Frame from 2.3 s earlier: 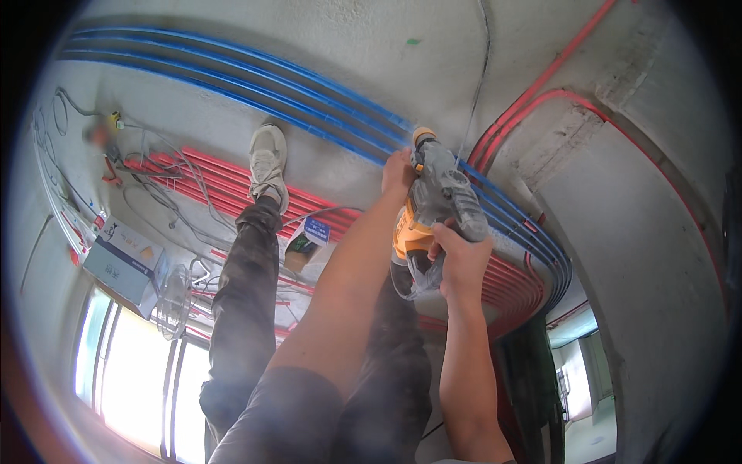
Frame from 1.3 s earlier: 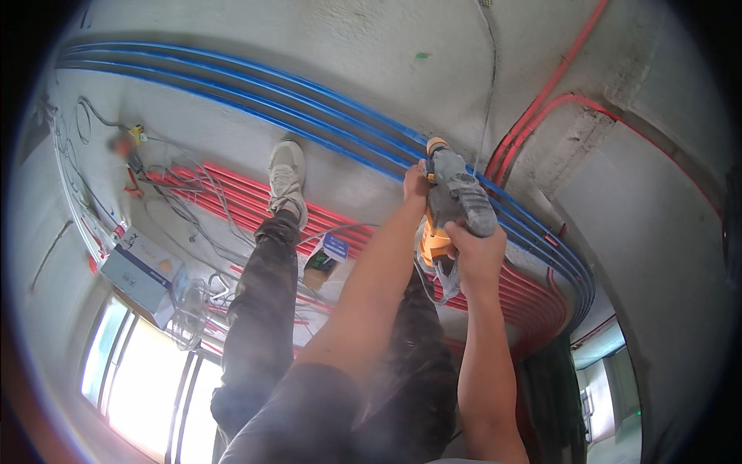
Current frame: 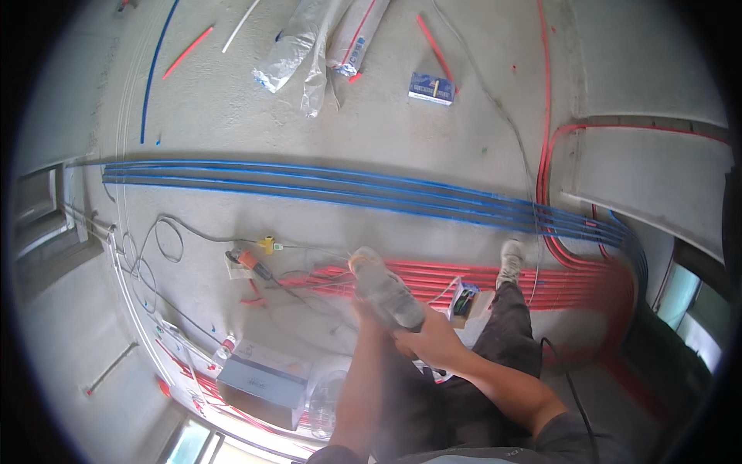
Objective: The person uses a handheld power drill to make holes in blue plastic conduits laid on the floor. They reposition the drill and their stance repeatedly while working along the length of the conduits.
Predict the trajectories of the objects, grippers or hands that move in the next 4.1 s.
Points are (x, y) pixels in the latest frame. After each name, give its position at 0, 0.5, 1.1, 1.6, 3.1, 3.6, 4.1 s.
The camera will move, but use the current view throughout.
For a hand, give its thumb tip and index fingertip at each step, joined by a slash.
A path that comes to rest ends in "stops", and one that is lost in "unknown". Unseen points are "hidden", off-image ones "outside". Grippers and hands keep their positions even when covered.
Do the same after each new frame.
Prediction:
grey and orange power drill: (386, 290) (326, 252) (292, 224) (256, 209) (324, 267) (317, 285) (329, 283)
left hand: (358, 283)/(372, 272) (315, 255)/(327, 254) (282, 227)/(293, 231) (246, 220)/(259, 221) (301, 245)/(307, 234) (289, 268)/(291, 264) (305, 264)/(304, 260)
right hand: (397, 332)/(400, 311) (325, 272)/(337, 263) (280, 225)/(296, 231) (265, 226)/(278, 223) (335, 311)/(337, 300) (338, 319)/(340, 315) (349, 318)/(352, 316)

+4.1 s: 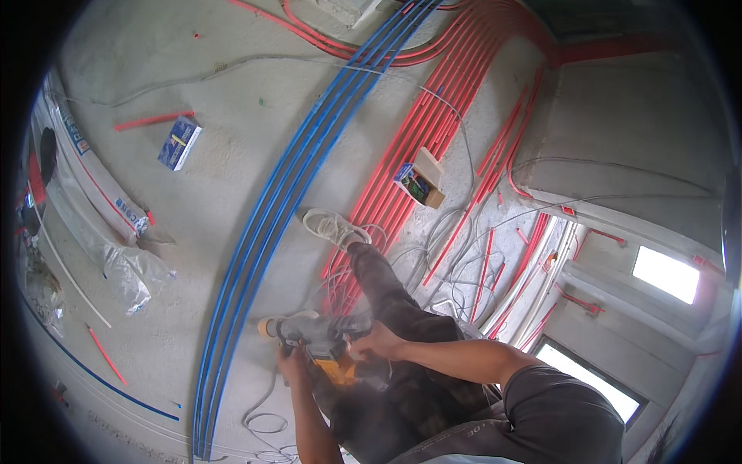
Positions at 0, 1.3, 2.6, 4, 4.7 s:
grey and orange power drill: (319, 341) (324, 342) (326, 323) stops
left hand: (299, 346)/(295, 345) (307, 346)/(303, 347) (302, 326)/(298, 325) (306, 330)/(302, 331) (307, 331)/(303, 330)
right hand: (354, 349)/(354, 344) (353, 346)/(351, 343) (360, 325)/(364, 331) (354, 328)/(358, 334) (355, 330)/(359, 334)

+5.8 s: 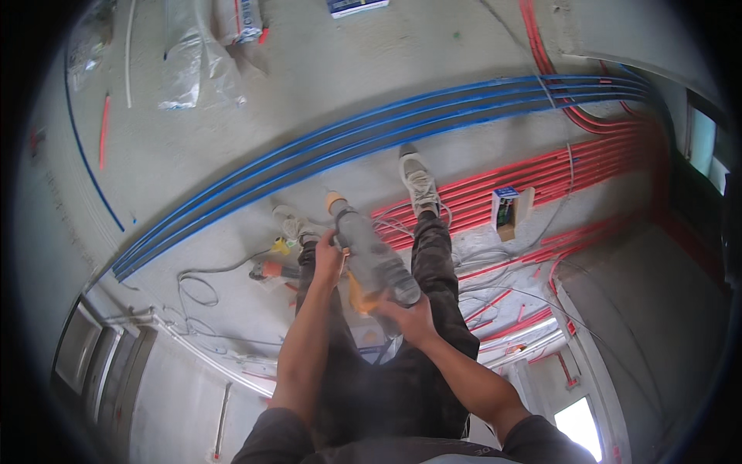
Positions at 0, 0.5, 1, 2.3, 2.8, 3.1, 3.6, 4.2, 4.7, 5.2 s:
grey and orange power drill: (369, 255) (338, 205) (315, 193) (272, 208) (282, 205) (283, 204) (278, 208) (287, 202) (278, 207) (283, 200)
left hand: (340, 243)/(340, 231) (324, 193)/(333, 190) (309, 184)/(316, 182) (286, 206)/(294, 206) (292, 202)/(301, 203) (294, 199)/(302, 200) (290, 203)/(299, 203) (297, 201)/(306, 201) (288, 198)/(297, 197) (289, 186)/(299, 185)
right hand: (379, 304)/(382, 296) (325, 245)/(337, 229) (292, 224)/(303, 210) (256, 243)/(271, 230) (267, 242)/(282, 229) (269, 242)/(283, 229) (265, 246)/(279, 231) (269, 238)/(284, 224) (258, 240)/(274, 224) (254, 233)/(271, 216)

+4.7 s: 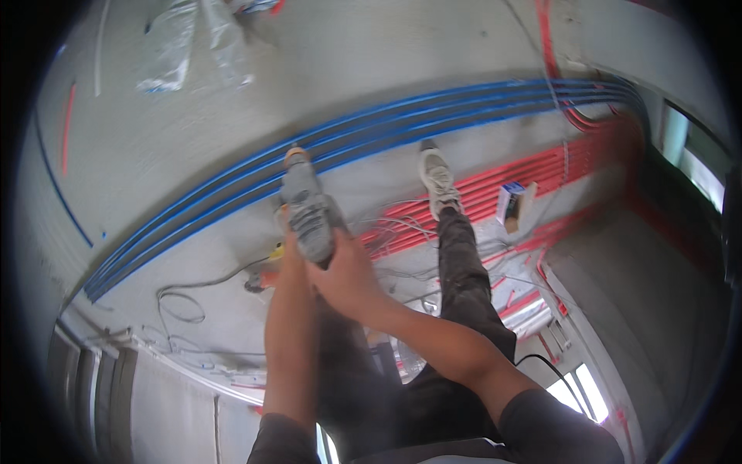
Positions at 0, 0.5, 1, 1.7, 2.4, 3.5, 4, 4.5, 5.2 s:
grey and orange power drill: (307, 209) (312, 199) (321, 190) (337, 185) (346, 171) (346, 168) (343, 168) (345, 163) (335, 152)
left hand: (305, 195)/(316, 193) (304, 180)/(316, 179) (309, 174)/(321, 175) (321, 169)/(326, 161) (341, 163)/(338, 154) (340, 156)/(339, 147) (336, 153)/(337, 148) (342, 149)/(341, 146) (334, 141)/(339, 144)
right hand: (308, 257)/(324, 234) (300, 248)/(318, 224) (310, 235)/(322, 217) (325, 223)/(333, 213) (338, 207)/(340, 192) (329, 200)/(334, 187) (323, 205)/(331, 191) (318, 198)/(325, 188) (298, 180)/(308, 171)

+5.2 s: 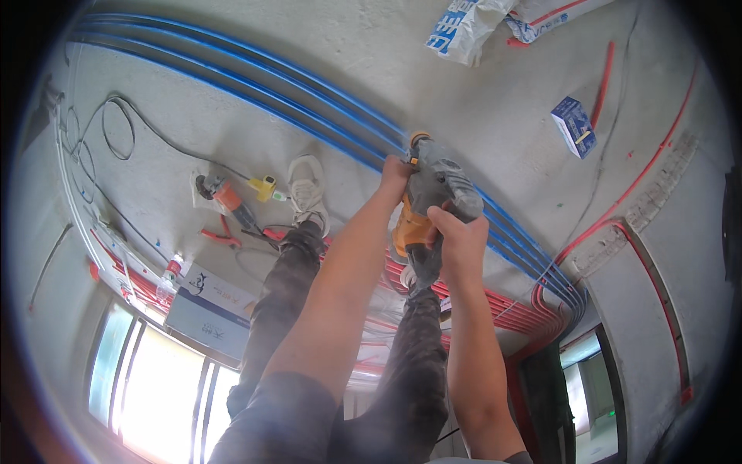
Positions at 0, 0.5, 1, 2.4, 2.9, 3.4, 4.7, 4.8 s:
grey and orange power drill: (434, 191) (433, 187) (463, 224) (73, 144) hidden hidden (74, 144) (74, 143)
left hand: (417, 166)/(414, 169) (415, 158)/(418, 160) (436, 175)/(441, 171) (107, 136)/(121, 120) (76, 88)/(89, 75) (60, 104)/(69, 96) (102, 116)/(110, 114) (103, 114)/(111, 112)
right hand: (433, 208)/(440, 207) (434, 202)/(439, 203) (464, 294)/(470, 280) unknown

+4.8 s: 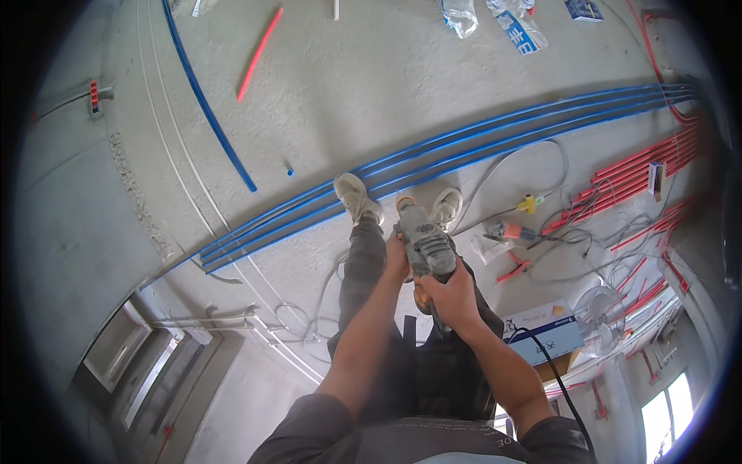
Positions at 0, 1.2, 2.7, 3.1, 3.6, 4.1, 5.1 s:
grey and orange power drill: (425, 245) (399, 199) (398, 184) (391, 183) (403, 186) (406, 177) (402, 176)
left hand: (406, 232)/(413, 226) (392, 192)/(397, 190) (395, 181)/(400, 178) (387, 181)/(394, 179) (401, 185)/(400, 181) (409, 180)/(406, 175) (400, 177)/(403, 173)
right hand: (426, 276)/(435, 265) (387, 218)/(399, 209) (378, 200)/(390, 195) (379, 200)/(394, 193) (387, 196)/(397, 193) (389, 183)/(394, 181) (387, 180)/(394, 180)

